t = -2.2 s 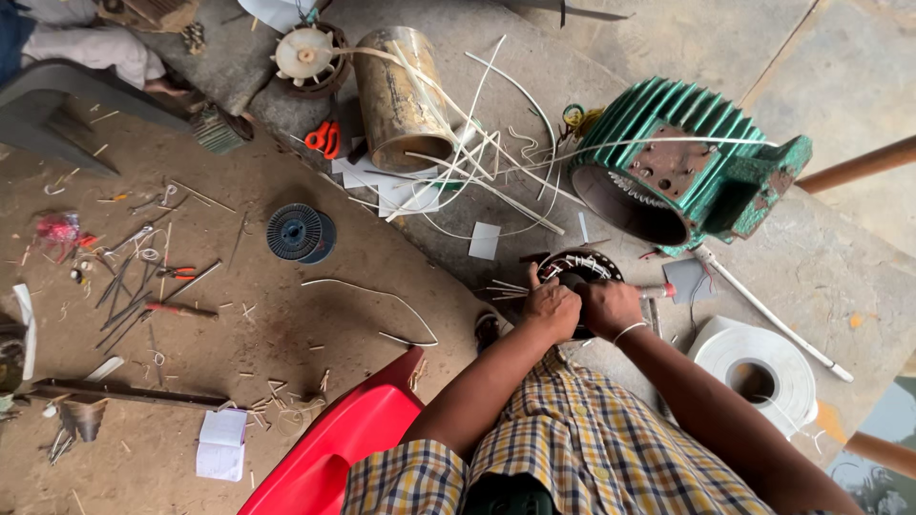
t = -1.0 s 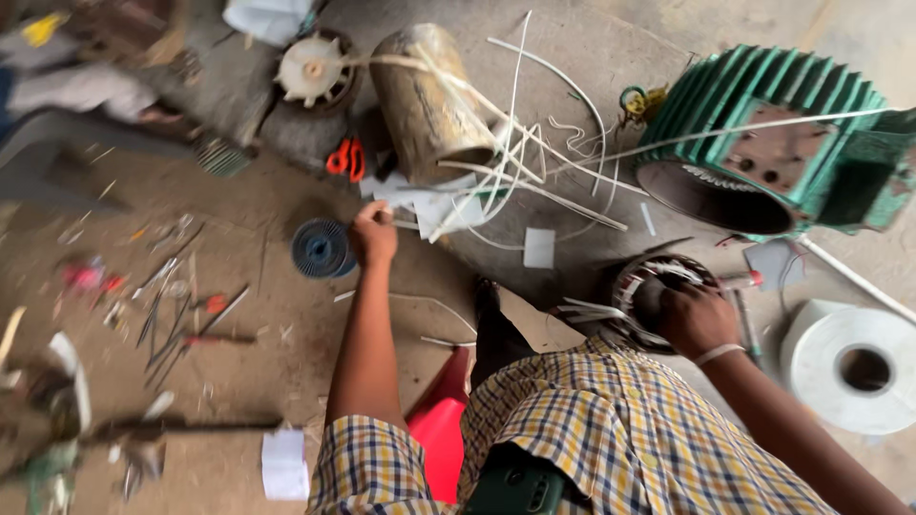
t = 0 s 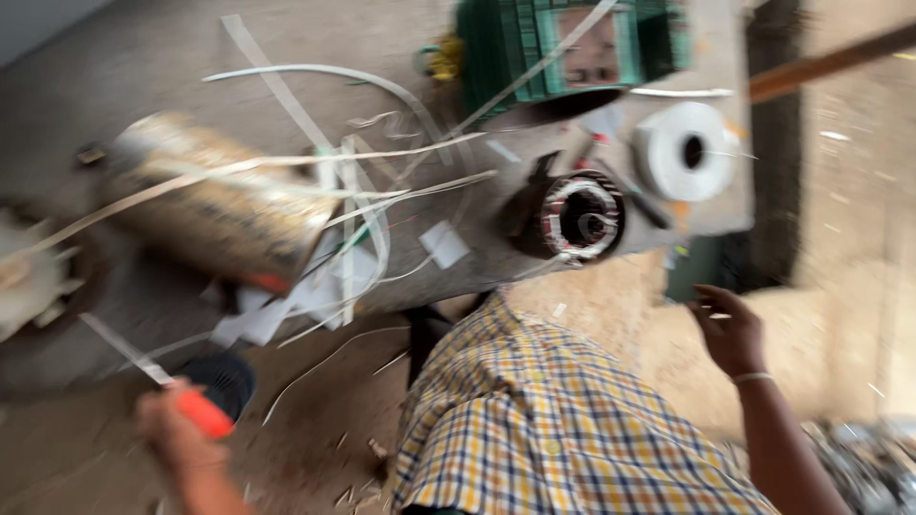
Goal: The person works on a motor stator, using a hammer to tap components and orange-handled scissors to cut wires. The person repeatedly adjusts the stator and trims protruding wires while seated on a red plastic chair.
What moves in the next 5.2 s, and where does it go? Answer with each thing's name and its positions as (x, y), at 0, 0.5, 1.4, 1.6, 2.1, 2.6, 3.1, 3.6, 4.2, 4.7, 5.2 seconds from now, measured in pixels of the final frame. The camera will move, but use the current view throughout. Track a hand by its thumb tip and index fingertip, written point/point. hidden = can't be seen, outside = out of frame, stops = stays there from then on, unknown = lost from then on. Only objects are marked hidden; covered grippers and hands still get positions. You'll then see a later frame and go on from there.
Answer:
orange-handled scissors: (175, 386) (645, 281) (680, 364) (672, 353) (667, 337) (666, 318) (664, 313) (649, 301) (702, 359) (698, 350) (698, 379)
small wound motor stator: (578, 216) (578, 216) (552, 259) (552, 261) (552, 259) (557, 255) (557, 255) (555, 253) (586, 243) (570, 257) (572, 254)
left hand: (181, 383)/(198, 395) (623, 236)/(604, 237) (577, 274)/(570, 271) (563, 264)/(571, 265) (565, 267)/(561, 272) (568, 266)/(566, 269) (567, 267)/(564, 267) (560, 267)/(559, 270) (549, 265)/(539, 261) (583, 271)/(582, 274) (506, 283)/(503, 279)
right hand: (694, 306)/(699, 291) (640, 314)/(627, 274) (698, 392)/(662, 411) (683, 375)/(655, 405) (668, 357)/(651, 392) (667, 339)/(650, 372) (664, 337)/(642, 366) (637, 326)/(620, 354) (713, 391)/(689, 421) (708, 390)/(677, 409) (703, 420)/(663, 432)

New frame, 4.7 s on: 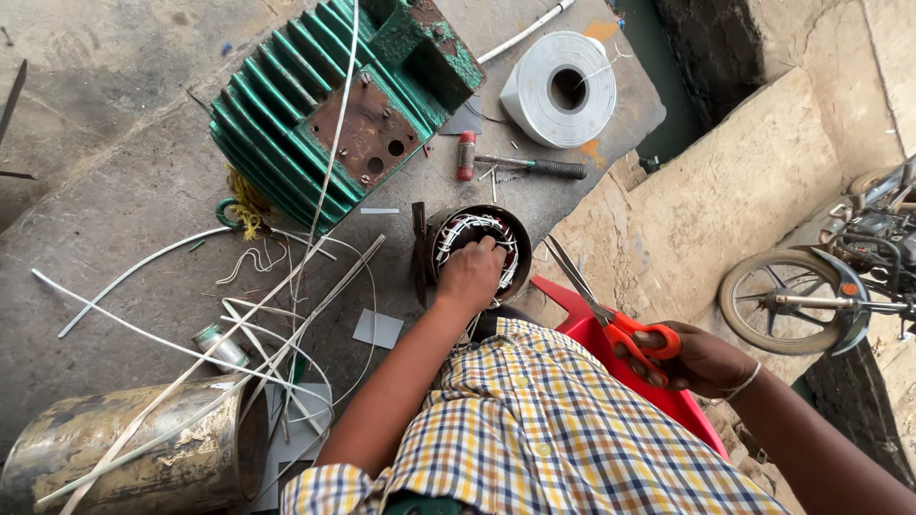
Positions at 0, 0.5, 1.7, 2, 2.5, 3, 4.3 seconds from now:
orange-handled scissors: (610, 320) (619, 339) (569, 196) (577, 202) (592, 212) (607, 223) (607, 223)
small wound motor stator: (477, 253) (472, 258) (508, 254) (508, 251) (512, 249) (509, 249) (498, 242)
left hand: (494, 260)/(497, 260) (424, 328)/(420, 321) (529, 289)/(523, 283) (549, 271)/(533, 279) (536, 263)/(537, 272) (549, 261)/(536, 273) (545, 253)/(525, 265)
right hand: (643, 331)/(625, 353) (650, 352)/(623, 372) (591, 209)/(575, 202) (558, 242)/(537, 241) (567, 252)/(562, 254) (571, 242)/(562, 244) (518, 256)/(496, 245)

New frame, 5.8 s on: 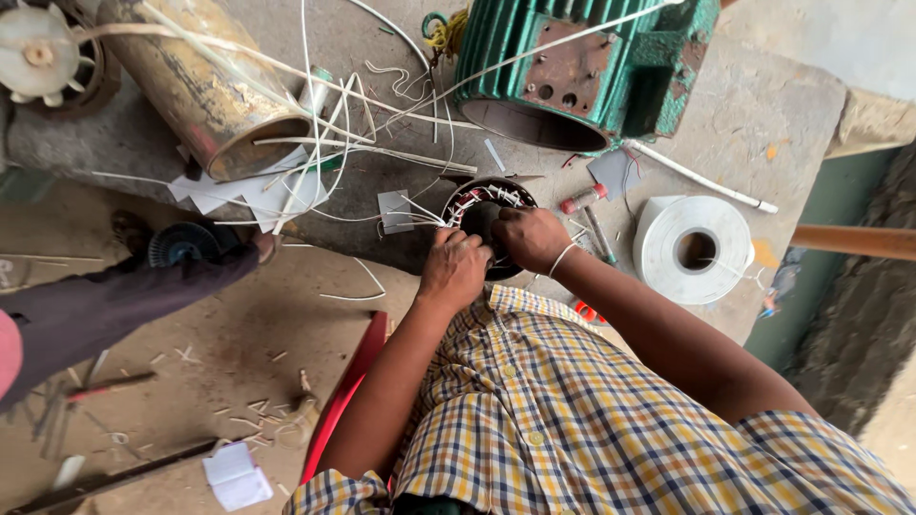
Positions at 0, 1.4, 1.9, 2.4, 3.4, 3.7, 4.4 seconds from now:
left hand: (482, 257)/(481, 261) (484, 250)/(481, 245) (478, 249)/(477, 243) (485, 239)/(490, 239) (492, 245)/(482, 252) (504, 257)/(490, 243) (497, 252)/(482, 246)
right hand: (504, 241)/(503, 236) (507, 230)/(503, 226) (506, 233)/(503, 229) (510, 252)/(507, 247) (502, 223)/(509, 222) (507, 238)/(520, 231) (497, 231)/(500, 219)

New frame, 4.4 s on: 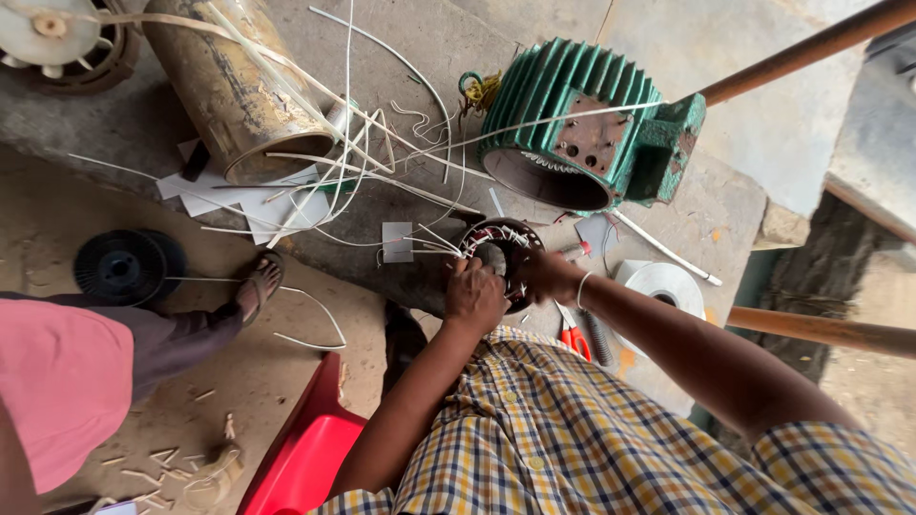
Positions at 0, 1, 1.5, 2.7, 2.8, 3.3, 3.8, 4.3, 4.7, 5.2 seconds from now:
small red-headed hammer: (591, 322) (591, 322) (582, 286) (590, 302) (566, 295) (552, 283) (541, 301) (539, 303) (545, 291) (543, 282)
small wound motor stator: (498, 262) (487, 264) (504, 269) (501, 270) (497, 277) (500, 281) (501, 285) (502, 287) (497, 283) (500, 278)
left hand: (506, 301)/(491, 294) (493, 287)/(477, 279) (507, 271)/(501, 240) (521, 315)/(517, 323) (521, 339)/(518, 339) (510, 349)/(535, 317) (502, 355)/(529, 325) (498, 363)/(523, 329) (517, 366)/(531, 323) (527, 344)/(538, 309)
right hand: (509, 281)/(508, 270) (512, 284)/(513, 279) (575, 294)/(581, 290) (589, 325)/(582, 287) (573, 310)/(560, 276) (555, 286)/(533, 264) (548, 311)/(542, 278) (532, 327)/(524, 296) (546, 317)/(535, 288) (547, 293)/(527, 273)

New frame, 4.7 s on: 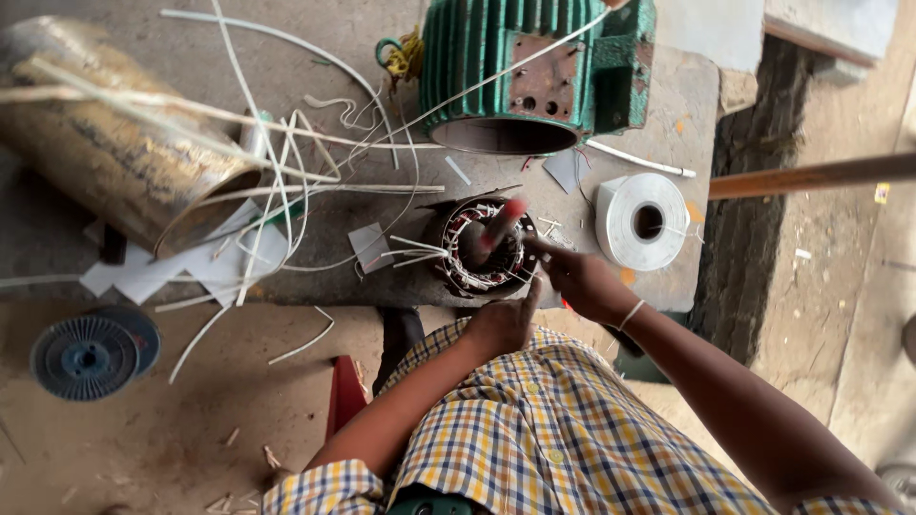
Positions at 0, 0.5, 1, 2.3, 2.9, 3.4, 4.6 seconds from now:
small red-headed hammer: (541, 249) (539, 247) (542, 251) (569, 276) (550, 248) (591, 275) (612, 248)
left hand: (528, 322)/(531, 278) (533, 300)/(535, 263) (530, 294)/(529, 266) (531, 294)/(534, 263) (537, 295)/(531, 264) (525, 293)/(531, 270) (531, 285)/(522, 286)
right hand: (548, 275)/(529, 246) (545, 253)/(518, 236) (546, 254)/(514, 237) (578, 282)/(548, 253) (552, 256)/(520, 237) (591, 288)/(573, 260) (603, 261)/(594, 230)

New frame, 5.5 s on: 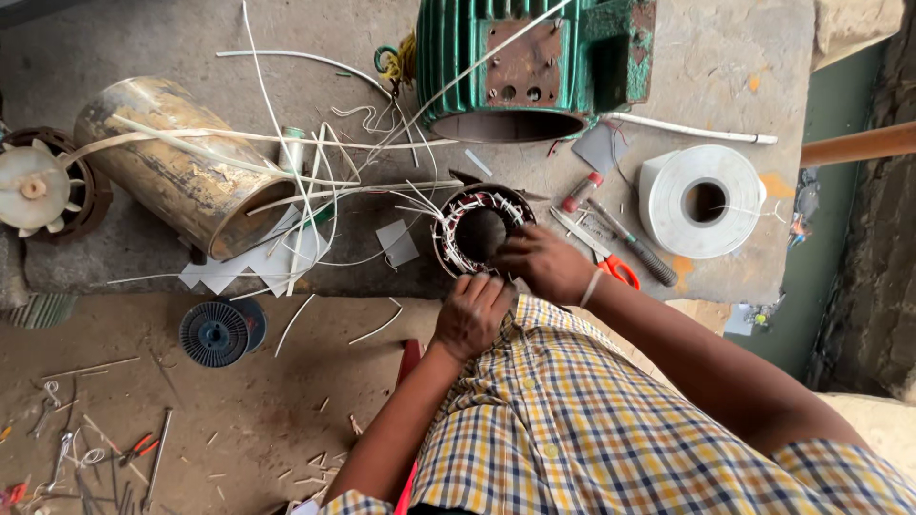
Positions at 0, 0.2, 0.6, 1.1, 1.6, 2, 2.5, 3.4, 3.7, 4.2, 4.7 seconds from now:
small red-headed hammer: (618, 229) (618, 229) (618, 229) (618, 229) (618, 229) (618, 229) (618, 229) (618, 229) (618, 229) (603, 232) (601, 279)
small wound motor stator: (482, 230) (482, 231) (479, 232) (480, 229) (487, 225) (480, 231) (478, 228) (469, 235) (469, 231) (463, 239) (487, 237)
left hand: (503, 303)/(507, 290) (506, 282)/(507, 272) (491, 268)/(483, 274) (496, 273)/(478, 280) (503, 269)/(479, 262) (499, 270)/(475, 270) (497, 268)/(473, 260) (493, 269)/(472, 267) (492, 263)/(475, 267) (467, 253)/(461, 262) (483, 236)/(472, 169)
right hand: (519, 271)/(496, 259) (509, 282)/(502, 270) (516, 297)/(508, 290) (504, 244)/(511, 242) (503, 255)/(511, 240) (485, 241)/(482, 225) (501, 247)/(501, 241) (476, 237)/(468, 232) (477, 250)/(485, 242) (583, 233)/(590, 214) (604, 288)/(599, 265)

